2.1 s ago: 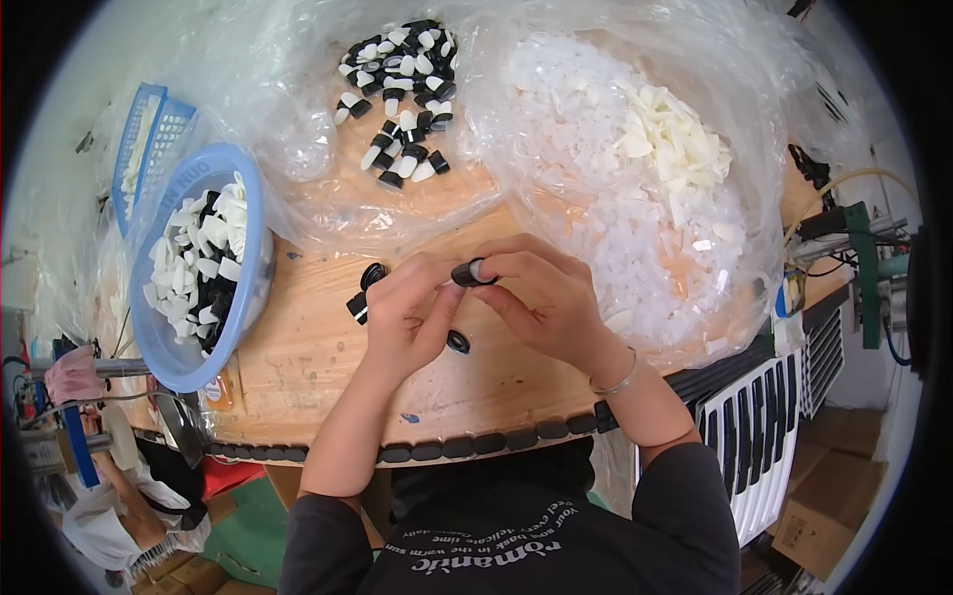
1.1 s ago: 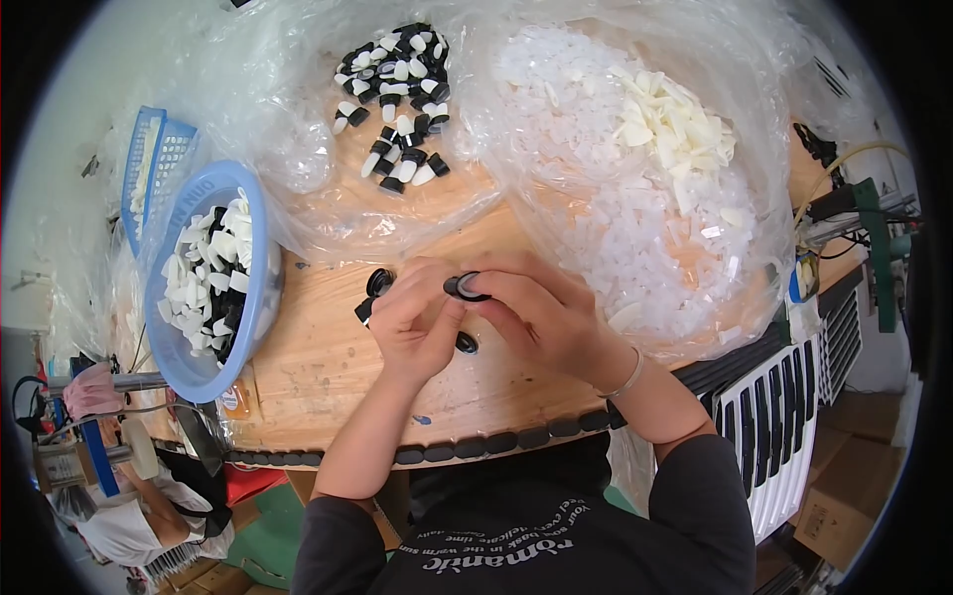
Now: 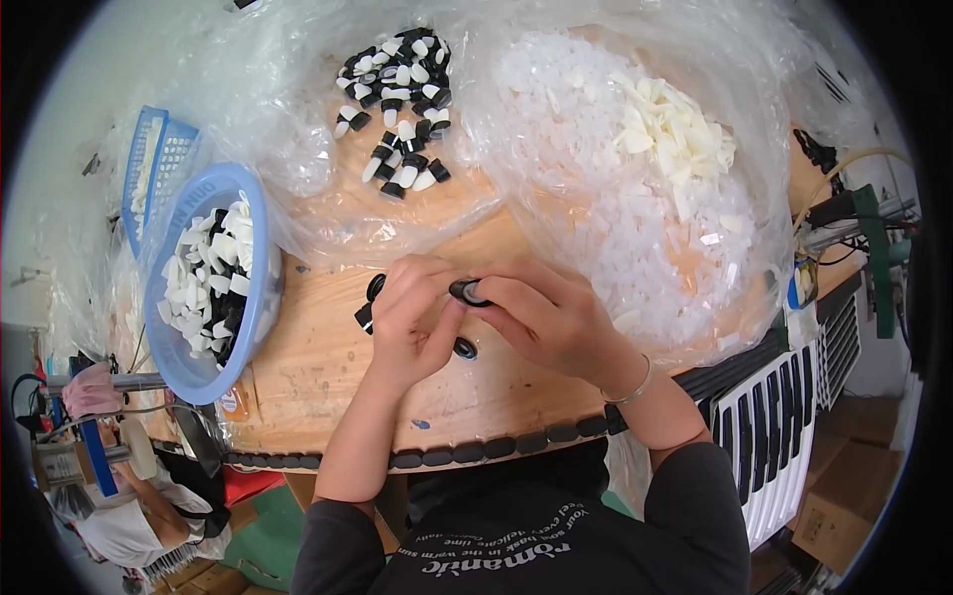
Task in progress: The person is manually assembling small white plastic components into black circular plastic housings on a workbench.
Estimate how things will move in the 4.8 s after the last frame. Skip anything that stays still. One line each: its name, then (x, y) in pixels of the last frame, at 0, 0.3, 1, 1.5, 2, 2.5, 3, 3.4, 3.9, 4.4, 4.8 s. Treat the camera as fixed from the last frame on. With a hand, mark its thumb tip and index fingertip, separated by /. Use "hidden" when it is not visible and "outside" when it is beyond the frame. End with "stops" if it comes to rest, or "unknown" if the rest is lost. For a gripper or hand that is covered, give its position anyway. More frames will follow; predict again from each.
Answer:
black oval housing with white tip: (468, 292) (470, 296) (477, 260) (440, 271) (460, 273) (472, 275) (486, 289) (473, 283) (476, 292) stops
small translucent plastic insert: hidden hidden hidden hidden hidden (501, 279) (493, 288) (477, 285) (477, 292) hidden hidden
left hand: (453, 302)/(460, 281) (467, 299)/(467, 283) (468, 290)/(454, 251) (458, 289)/(432, 247) (466, 288)/(451, 247) (480, 292)/(463, 251) (490, 304)/(480, 263) (484, 299)/(467, 256) (485, 306)/(468, 262) stops
right hand: (479, 313)/(480, 291) (477, 312)/(480, 294) (483, 285)/(496, 274) (556, 218)/(548, 207) (562, 207)/(559, 206) (523, 278)/(519, 268) (501, 289)/(501, 282) (480, 294)/(472, 255) (477, 299)/(465, 261) (474, 298)/(466, 260) (477, 297)/(476, 273)

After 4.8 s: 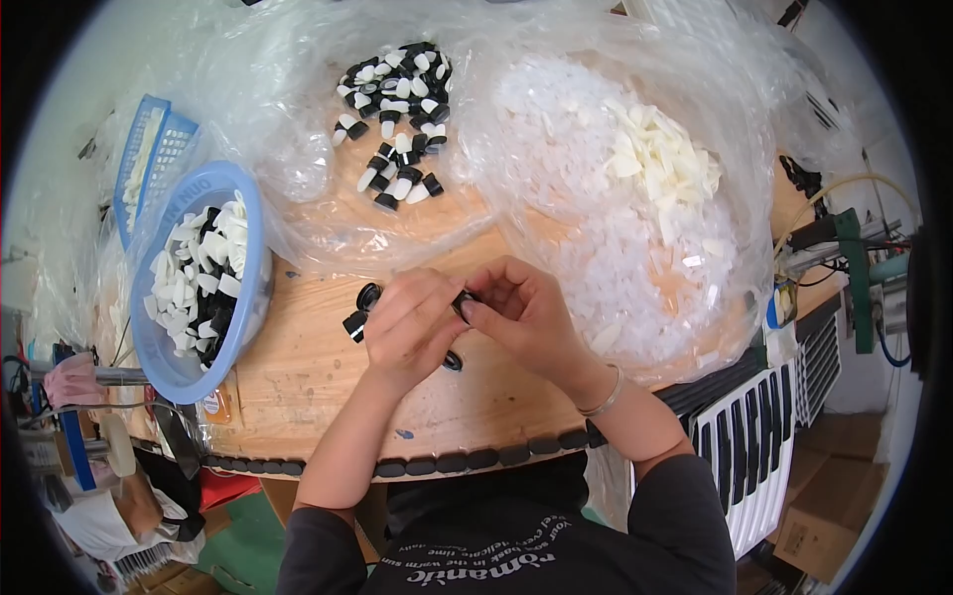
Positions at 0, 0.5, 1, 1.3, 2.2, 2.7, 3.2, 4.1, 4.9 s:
black oval housing with white tip: (463, 306) (464, 299) (465, 298) (425, 265) (407, 261) (448, 271) (466, 290) (461, 282) (461, 271)
small translucent plastic insert: hidden hidden hidden hidden hidden (496, 255) (476, 286) hidden hidden
left hand: (471, 319)/(458, 281) (472, 318)/(458, 274) (468, 314)/(460, 274) (429, 283)/(410, 245) (418, 279)/(386, 237) (449, 294)/(434, 248) (462, 308)/(458, 269) (464, 299)/(455, 255) (449, 290)/(444, 269)
right hand: (466, 310)/(465, 287) (463, 302)/(450, 288) (464, 300)/(455, 289) (475, 275)/(469, 267) (541, 180)/(544, 178) (505, 247)/(500, 245) (482, 289)/(486, 290) (466, 282)/(451, 254) (467, 273)/(457, 249)

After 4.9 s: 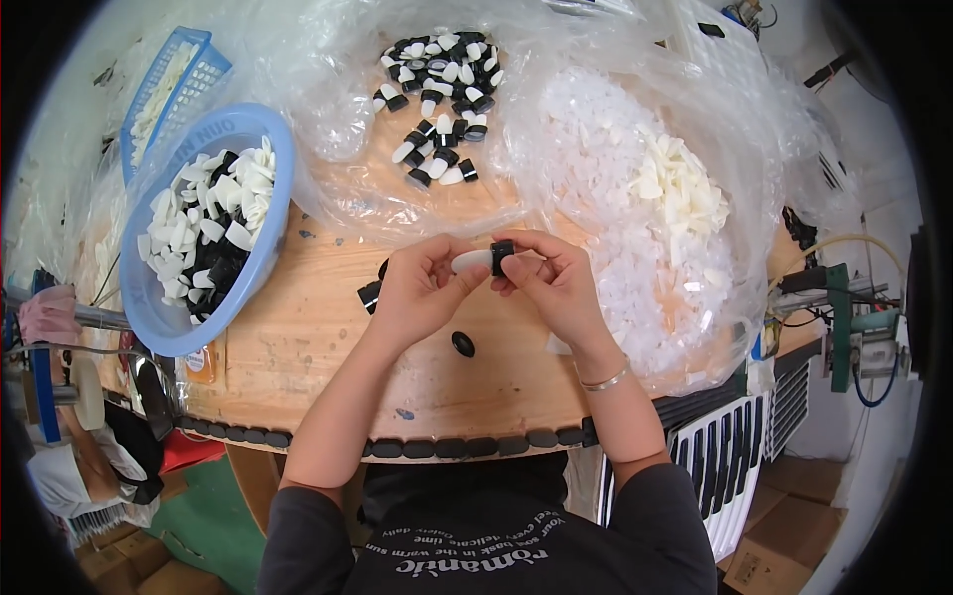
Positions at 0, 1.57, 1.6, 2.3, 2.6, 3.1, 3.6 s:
black oval housing with white tip: (493, 259) (513, 272) (508, 278) (464, 141) stops
black oval housing: (463, 344) (463, 344) (463, 344) (464, 350) (476, 304) (462, 251) (461, 248)
left hand: (477, 275)/(474, 254) (443, 244)/(447, 244) (427, 232)/(432, 230) (452, 353)/(471, 338) (461, 322)/(479, 303) (457, 263)/(461, 232) (446, 257)/(456, 229)
right hand: (504, 260)/(496, 236) (516, 266)/(515, 243) (516, 274)/(514, 251) (628, 257)/(628, 247) (558, 349)/(551, 334) (564, 342)/(560, 328) (574, 335)/(575, 333)

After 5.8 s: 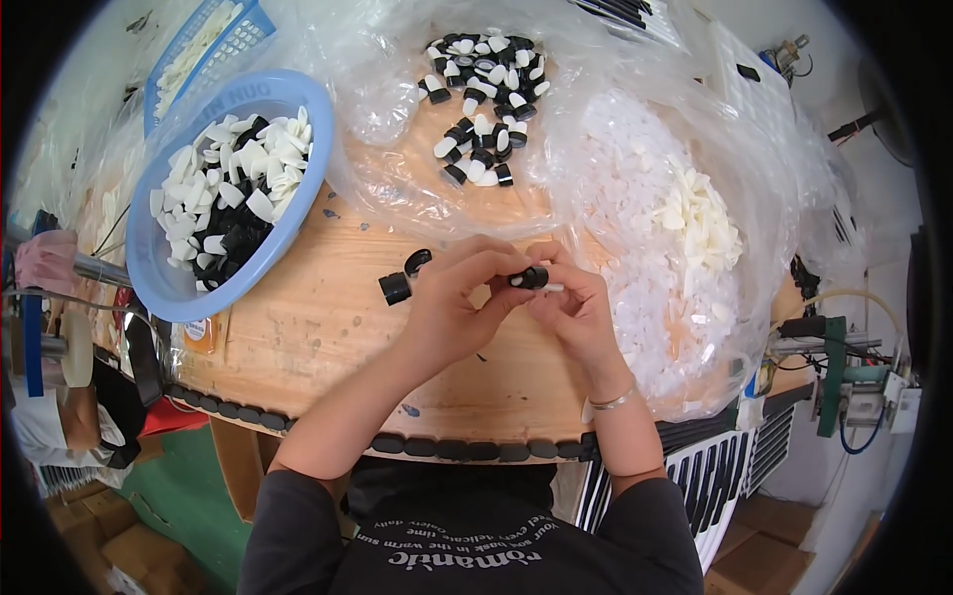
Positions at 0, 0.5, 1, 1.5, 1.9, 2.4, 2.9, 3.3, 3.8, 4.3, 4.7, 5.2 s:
black oval housing: (533, 278) (538, 273) (552, 267) (537, 275) (540, 280) (527, 280) (524, 279) (528, 281) (527, 284) (523, 284) (527, 292) (518, 293)
white tapered tip: (548, 286) (562, 285) (536, 267) (537, 276) (526, 283) (517, 281) (512, 279) hidden hidden hidden hidden hidden
left hand: (518, 291)/(527, 264) (515, 288)/(515, 273) (509, 273)/(508, 262) (513, 285)/(516, 277) (510, 296)/(510, 280) (507, 289)/(512, 270) (501, 284)/(508, 269) (503, 289)/(510, 277) (510, 284)/(520, 273) (502, 289)/(515, 272) (498, 298)/(512, 281) (506, 296)/(514, 280)
right hand: (528, 300)/(523, 280) (532, 290)/(530, 265) (543, 284)/(584, 245) (535, 294)/(564, 268) (531, 297)/(565, 281) (532, 297)/(551, 285) (532, 298)/(544, 283) (530, 299)/(541, 287) (530, 296)/(536, 286) (532, 302)/(540, 291) (534, 310)/(544, 297) (529, 317)/(542, 298)

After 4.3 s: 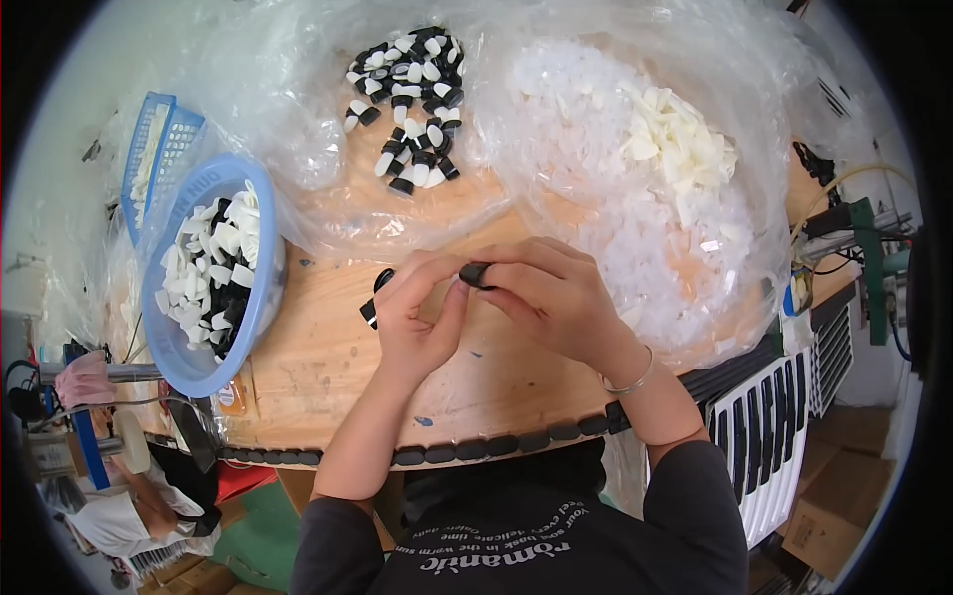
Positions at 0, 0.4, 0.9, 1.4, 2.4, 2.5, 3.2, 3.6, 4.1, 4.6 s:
left hand: (462, 285)/(466, 266) (463, 295)/(466, 275) (467, 291)/(468, 273) (469, 293)/(471, 277) (462, 287)/(460, 279) (462, 287)/(460, 280) (464, 294)/(464, 279) (473, 299)/(477, 264) stops

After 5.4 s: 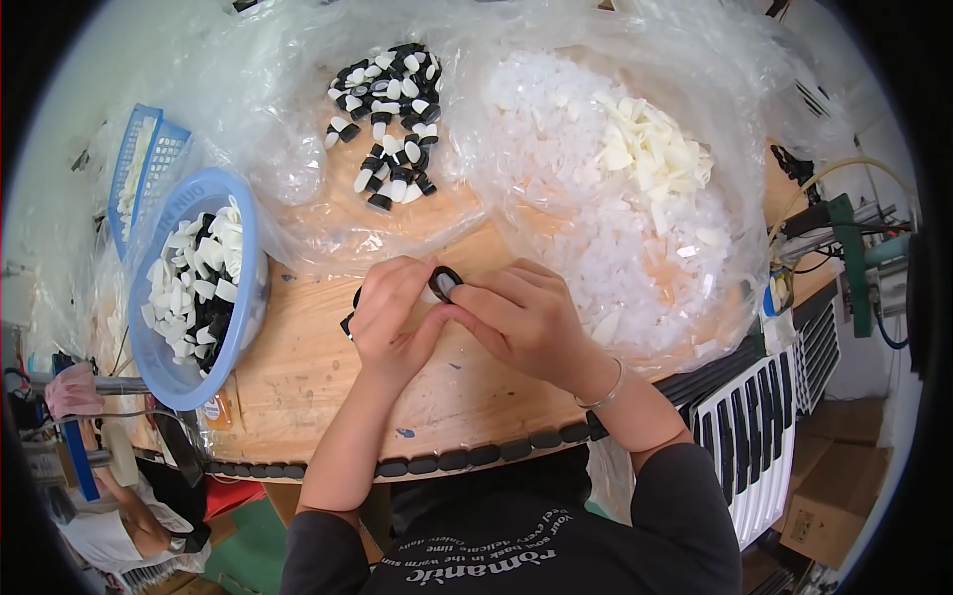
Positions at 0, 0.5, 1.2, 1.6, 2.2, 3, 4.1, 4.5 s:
black oval housing: (445, 284) (428, 272) (429, 278) (448, 287) (448, 288) (475, 292) (454, 303) (454, 311)
white tapered tip: hidden (415, 283) (413, 288) (434, 293) hidden hidden hidden hidden
small translucent plastic insert: hidden hidden (547, 197) (481, 259) (456, 287) (514, 277) (468, 306) (465, 310)
left hand: (449, 304)/(433, 260) (439, 288)/(416, 249) (439, 291)/(417, 255) (455, 299)/(436, 266) (454, 300)/(435, 270) (486, 302)/(452, 271) (455, 310)/(436, 281) (460, 317)/(437, 288)
right hand: (455, 313)/(460, 299) (576, 221)/(580, 215) (547, 215)/(543, 189) (487, 269)/(488, 250) (474, 288)/(479, 288) (515, 277)/(519, 281) (479, 312)/(496, 307) (469, 319)/(487, 316)

